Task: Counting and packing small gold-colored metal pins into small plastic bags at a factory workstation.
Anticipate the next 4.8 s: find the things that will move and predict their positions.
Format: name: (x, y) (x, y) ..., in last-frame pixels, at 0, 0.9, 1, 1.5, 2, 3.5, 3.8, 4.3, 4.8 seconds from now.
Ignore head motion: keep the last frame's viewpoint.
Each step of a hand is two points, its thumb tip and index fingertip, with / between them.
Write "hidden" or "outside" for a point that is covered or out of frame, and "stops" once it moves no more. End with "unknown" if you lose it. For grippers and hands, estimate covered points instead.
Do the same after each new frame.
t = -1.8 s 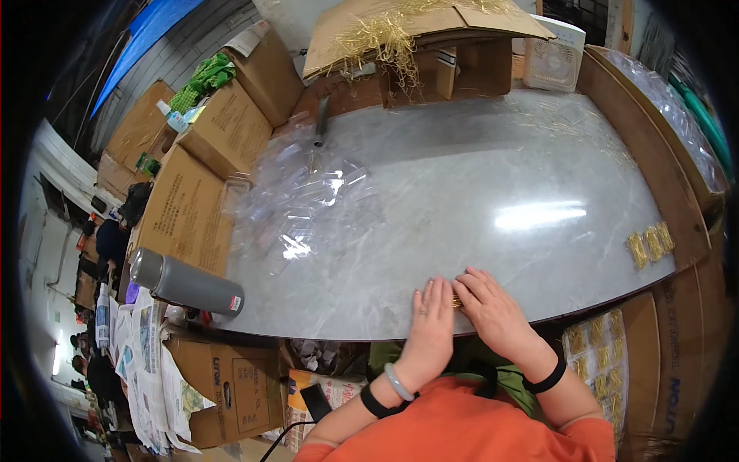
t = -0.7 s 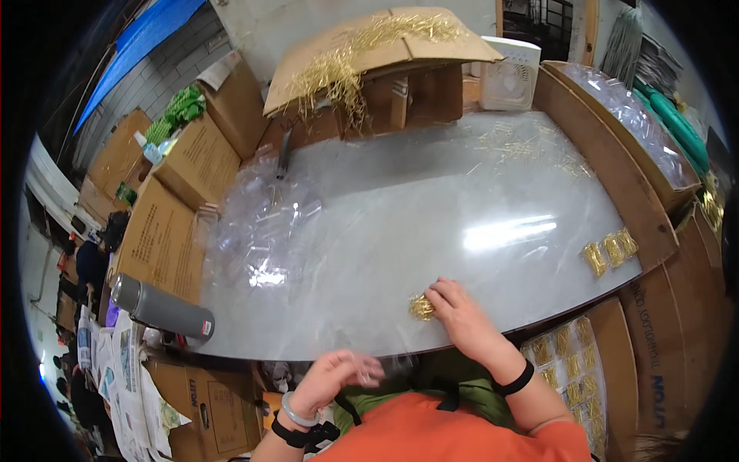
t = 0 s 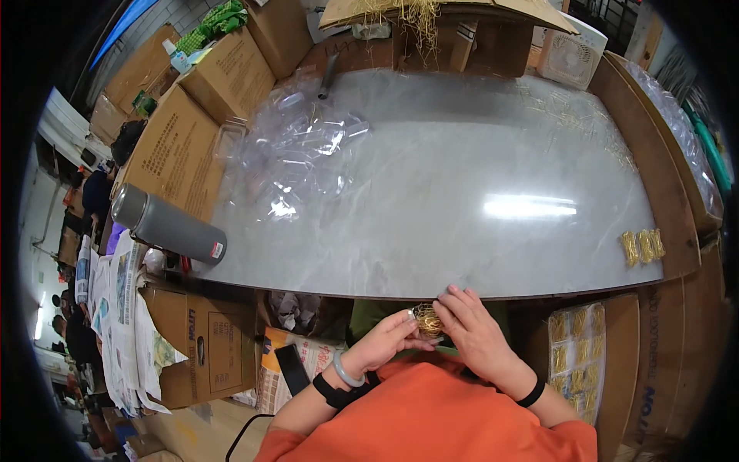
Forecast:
small clear plastic pin tray: (425, 322) (441, 261) (452, 251) (452, 250) (448, 262) (432, 256) hidden hidden hidden
bunch of gold pins: (428, 320) (443, 258) (453, 251) (453, 249) (449, 260) (434, 257) hidden hidden hidden
left hand: (415, 318)/(424, 329) (451, 277)/(441, 224) (452, 283)/(447, 226) (445, 275)/(441, 236) (442, 285)/(443, 244) (421, 292)/(425, 266) (420, 288)/(424, 262) (417, 303)/(411, 264) (419, 295)/(424, 262)
right hand: (452, 328)/(440, 302) (457, 255)/(451, 240) (474, 250)/(471, 225) (484, 261)/(483, 239) (453, 277)/(466, 240) (599, 135)/(614, 145) (549, 135)/(565, 128) (579, 110)/(593, 110) (506, 118)/(510, 104)

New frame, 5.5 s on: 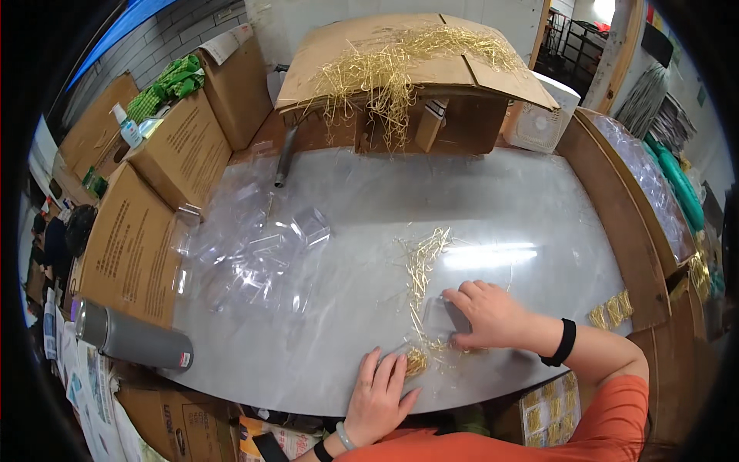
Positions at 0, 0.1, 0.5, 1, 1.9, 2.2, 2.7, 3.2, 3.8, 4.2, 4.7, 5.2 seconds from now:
small clear plastic pin tray: (412, 362) (414, 362) (413, 363) (370, 344) (360, 350) stops
bunch of gold pins: (413, 362) (415, 362) (414, 363) (371, 344) (360, 350) stops
bunch of gold pins: (453, 344) (464, 342) (464, 342) (457, 339) (459, 347) (446, 328) (450, 352) (439, 357) (438, 368) (452, 377) (438, 378) (442, 382)
left hand: (410, 389)/(403, 359) (409, 386)/(403, 357) (404, 380)/(402, 354) (364, 362)/(357, 334) (426, 380)/(428, 361) (428, 385)/(435, 368) (443, 391)/(433, 355) (440, 385)/(432, 342) (425, 380)/(426, 345) (440, 391)/(445, 356) (432, 386)/(434, 354) (430, 388)/(430, 361)
right hand: (457, 340)/(453, 295) (460, 328)/(456, 284) (420, 307)/(422, 263) (441, 388)/(448, 353) (464, 372)/(483, 340) (455, 355)/(468, 328) (467, 374)/(473, 351) (450, 380)/(442, 369) (447, 385)/(444, 355) (459, 387)/(467, 357) (452, 386)/(442, 361) (465, 372)/(458, 346)

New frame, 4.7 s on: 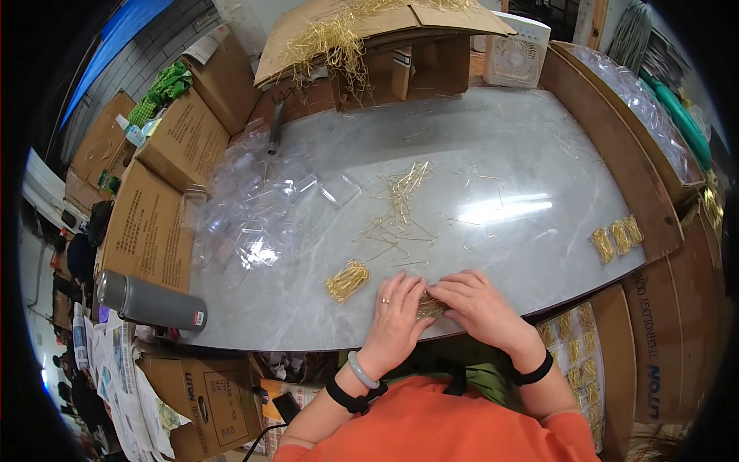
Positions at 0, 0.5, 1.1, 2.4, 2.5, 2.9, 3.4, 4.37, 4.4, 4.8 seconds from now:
left hand: (428, 317)/(423, 280) (427, 320)/(421, 289) (426, 322)/(423, 291) (409, 323)/(404, 291) (414, 326)/(407, 287) (430, 320)/(431, 287) (429, 325)/(424, 286) (405, 324)/(412, 286) (405, 324)/(413, 287) (412, 318)/(410, 279)
right hand: (448, 317)/(432, 288) (459, 300)/(444, 268) (443, 323)/(428, 292) (426, 323)/(421, 291) (440, 319)/(442, 285) (457, 313)/(454, 303) (440, 318)/(433, 291) (431, 323)/(418, 294) (430, 323)/(418, 294) (422, 319)/(415, 290)

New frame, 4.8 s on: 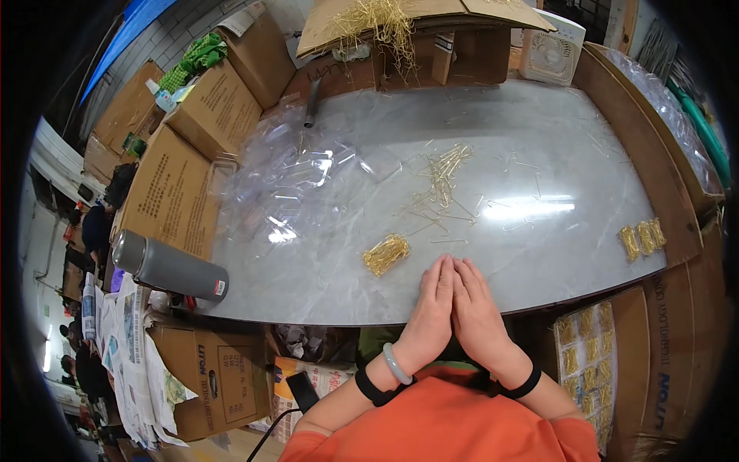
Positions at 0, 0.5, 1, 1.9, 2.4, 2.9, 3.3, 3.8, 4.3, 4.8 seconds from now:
small clear plastic pin tray: (386, 254) (386, 254) (386, 254) (428, 354) (420, 346) (425, 310) (446, 282) (448, 283) (445, 281) (438, 284)
bunch of gold pins: (386, 254) (386, 254) (386, 254) (428, 354) hidden hidden hidden hidden hidden hidden
bunch of gold pins: (451, 293) (449, 291) (447, 289) (431, 301) (423, 341) hidden hidden hidden hidden hidden
left hand: (447, 298)/(449, 257) (450, 303)/(454, 262) (359, 268)/(361, 272) (406, 353)/(405, 358) (411, 341)/(413, 345) (413, 305)/(417, 305) (438, 294)/(431, 262) (446, 303)/(436, 270) (448, 307)/(441, 271) (440, 304)/(427, 269)
right hand: (456, 300)/(452, 269) (466, 298)/(456, 274) (470, 295)/(457, 276) (455, 307)/(442, 288) (444, 344)/(431, 325) (444, 309)/(435, 292) (453, 285)/(451, 255) (480, 287)/(481, 260) (471, 290)/(472, 265) (451, 294)/(456, 264)

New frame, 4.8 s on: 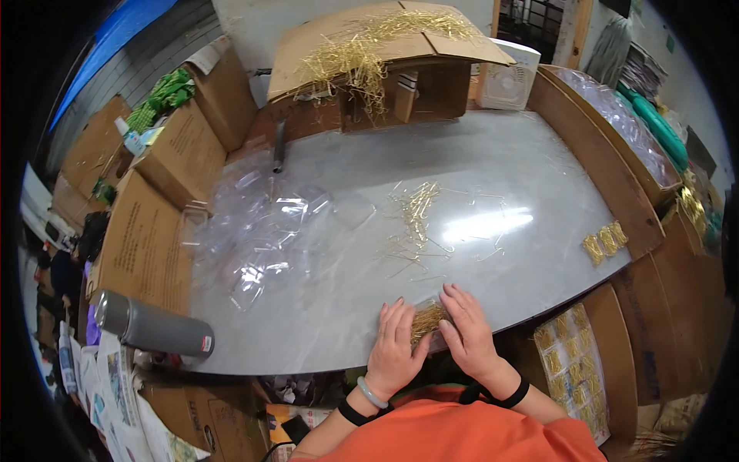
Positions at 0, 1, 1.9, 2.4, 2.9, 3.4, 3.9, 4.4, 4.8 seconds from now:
small clear plastic pin tray: (428, 320) (419, 335) (581, 263) (587, 264) stops
bunch of gold pins: (418, 214) (418, 214) (418, 214) (418, 214) (416, 218) (406, 262) (416, 303) (417, 303) (416, 315)
left hand: (428, 335)/(413, 306) (422, 344)/(409, 303) (427, 346)/(413, 313) (429, 338)/(410, 307) (415, 339)/(392, 303) (414, 338)/(389, 301) (415, 336)/(382, 293) (423, 339)/(395, 297) (418, 342)/(389, 291)
right hand: (438, 325)/(439, 298) (417, 319)/(417, 301) (578, 263)/(587, 258) (495, 208)/(498, 186) (428, 238)/(428, 200) (394, 261)/(383, 233) (440, 334)/(418, 272) (436, 327)/(433, 295) (456, 323)/(452, 300)

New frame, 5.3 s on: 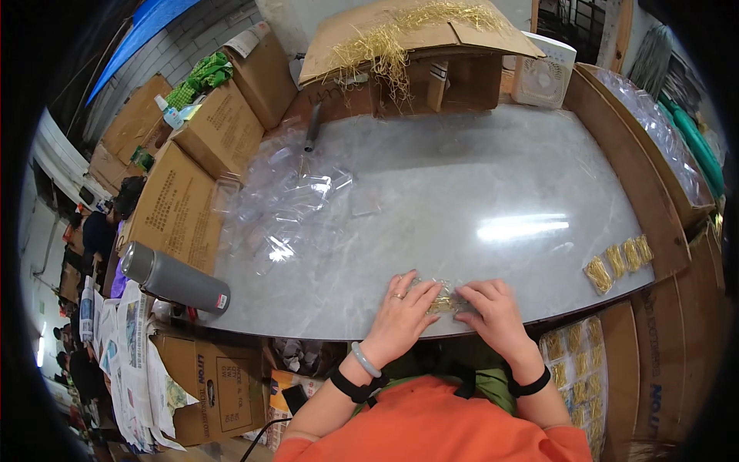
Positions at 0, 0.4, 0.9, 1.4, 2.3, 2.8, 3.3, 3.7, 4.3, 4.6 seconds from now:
bunch of gold pins: (442, 301) (431, 299) (434, 307) (437, 307) (425, 305) (427, 303) (442, 303) (464, 304) (452, 305) (449, 306)
left hand: (435, 317)/(438, 284) (422, 324)/(413, 275) (424, 328)/(421, 288) (435, 323)/(437, 277) (415, 317)/(412, 286) (421, 316)/(418, 292) (435, 324)/(431, 273) (452, 324)/(454, 285) (445, 323)/(442, 292) (447, 324)/(441, 290)
right hand: (460, 312)/(459, 291) (454, 319)/(464, 277) (457, 314)/(450, 291) (445, 322)/(438, 289) (437, 321)/(431, 289) (442, 315)/(436, 289) (446, 327)/(442, 283) (483, 315)/(482, 293) (468, 315)/(464, 286) (467, 317)/(470, 295)

